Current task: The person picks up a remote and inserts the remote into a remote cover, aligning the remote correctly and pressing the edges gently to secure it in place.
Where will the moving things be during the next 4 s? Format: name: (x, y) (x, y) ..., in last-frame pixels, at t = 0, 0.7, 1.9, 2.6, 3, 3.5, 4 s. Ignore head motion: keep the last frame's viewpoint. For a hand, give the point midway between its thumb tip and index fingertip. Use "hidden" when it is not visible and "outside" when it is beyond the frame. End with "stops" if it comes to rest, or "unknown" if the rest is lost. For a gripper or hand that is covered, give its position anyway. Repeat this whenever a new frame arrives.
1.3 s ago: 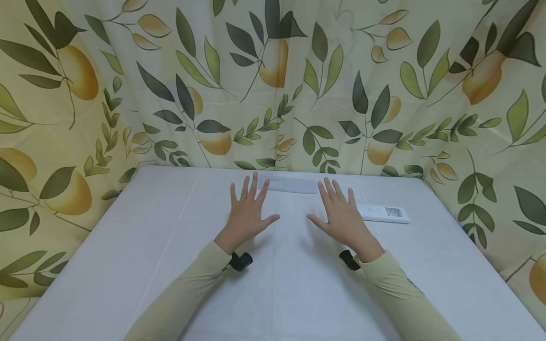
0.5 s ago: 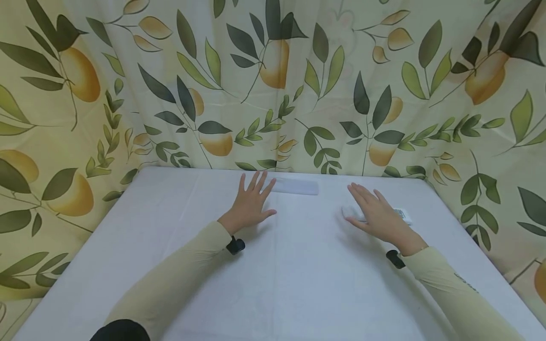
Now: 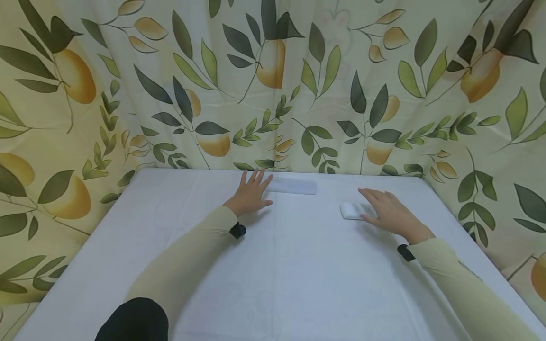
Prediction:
white remote control: (375, 212) (373, 213) (369, 215) stops
translucent remote cover: (287, 186) (285, 186) (287, 189) (288, 196) (289, 197) (289, 198) (291, 202)
right hand: (370, 203) (377, 210) (376, 214) (371, 216) (373, 208) (370, 207) (368, 211)

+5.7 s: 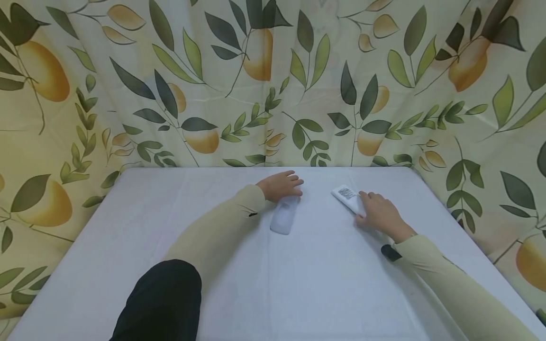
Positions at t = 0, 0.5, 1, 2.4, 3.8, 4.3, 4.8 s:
white remote control: (358, 207) (351, 202) (335, 208) (313, 227) (316, 231) stops
translucent remote cover: (287, 209) (280, 216) (275, 223) (266, 230) stops
left hand: (301, 196) (286, 200) (274, 210) (266, 228) (286, 218) stops
right hand: (369, 205) (362, 202) (344, 209) (321, 226) (324, 234) stops

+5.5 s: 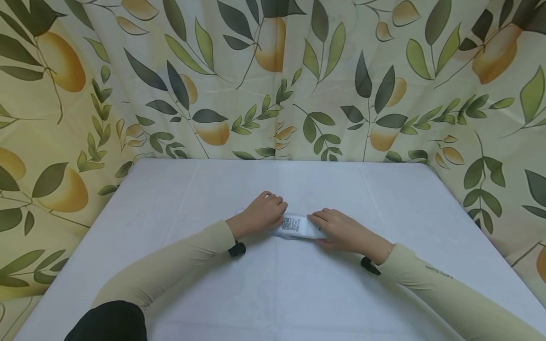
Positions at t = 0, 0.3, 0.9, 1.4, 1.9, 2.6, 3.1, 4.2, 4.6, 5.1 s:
white remote control: (314, 227) (314, 227) (311, 227) (310, 226) (309, 225) (311, 187) (310, 182) (304, 153) stops
translucent remote cover: (274, 224) (274, 224) (275, 224) (276, 224) (275, 222) (271, 176) (269, 172) (268, 115) (269, 116) (267, 128)
left hand: (294, 215) (292, 224) (293, 225) (293, 225) (291, 222) (293, 180) (296, 175) (289, 150) (289, 150) (292, 157)
right hand: (322, 229) (324, 228) (327, 229) (322, 227) (332, 229) (335, 192) (334, 186) (327, 166) (326, 165) (325, 160)

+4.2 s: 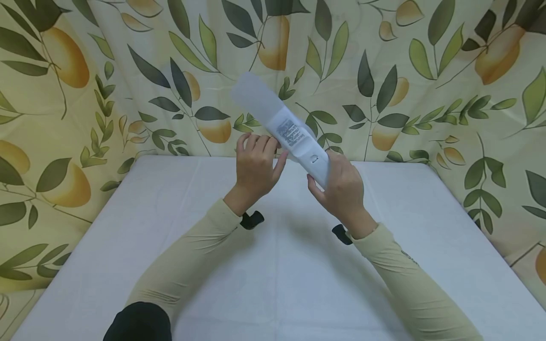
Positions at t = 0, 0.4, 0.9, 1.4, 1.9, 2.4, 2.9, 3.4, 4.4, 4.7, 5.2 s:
white remote control: (306, 152) (304, 150) (307, 152) (307, 153) (307, 163) (306, 175) (300, 180) (298, 179) (307, 147) (305, 147) (302, 145)
translucent remote cover: (271, 113) (272, 114) (270, 126) (271, 126) (270, 148) (271, 169) (268, 173) (263, 171) (276, 124) (273, 125) (269, 125)
left hand: (291, 148) (291, 148) (294, 155) (298, 160) (289, 162) (292, 158) (295, 163) (299, 162) (295, 152) (297, 154) (299, 159)
right hand: (329, 164) (328, 163) (327, 159) (325, 162) (328, 167) (328, 177) (323, 182) (319, 182) (329, 156) (327, 155) (322, 153)

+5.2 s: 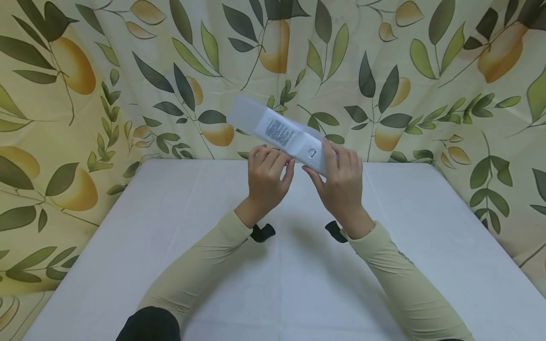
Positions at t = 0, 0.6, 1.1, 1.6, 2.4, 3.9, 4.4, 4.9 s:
white remote control: (303, 146) (302, 158) (299, 173) (297, 179) (296, 176) (296, 170) (294, 172) (295, 180)
translucent remote cover: (270, 127) (271, 148) (272, 167) (270, 174) (276, 171) (274, 163) (274, 167) (278, 173)
left hand: (300, 160) (296, 161) (299, 155) (302, 164) (295, 163) (291, 160) (290, 160) (296, 173)
right hand: (324, 154) (325, 163) (323, 175) (329, 183) (329, 181) (329, 180) (327, 177) (324, 189)

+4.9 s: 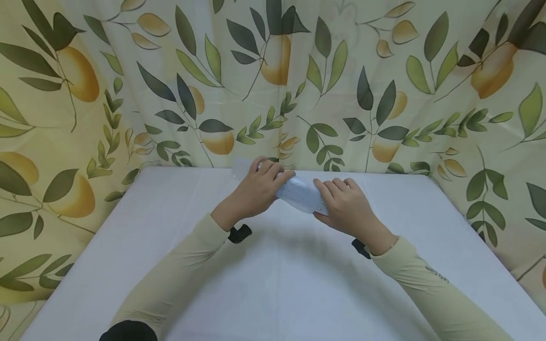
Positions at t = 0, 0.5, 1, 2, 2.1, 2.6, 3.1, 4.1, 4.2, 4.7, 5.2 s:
white remote control: (294, 189) (289, 181) (295, 181) (296, 173) (297, 171) (299, 165) (297, 160) (293, 185) (294, 185) (294, 192) (292, 195)
translucent remote cover: (278, 182) (282, 169) (286, 169) (294, 159) (295, 157) (297, 153) (294, 152) (283, 183) (284, 183) (283, 190) (282, 194)
right hand: (323, 198) (308, 208) (311, 198) (312, 199) (312, 198) (314, 193) (320, 189) (332, 193) stops

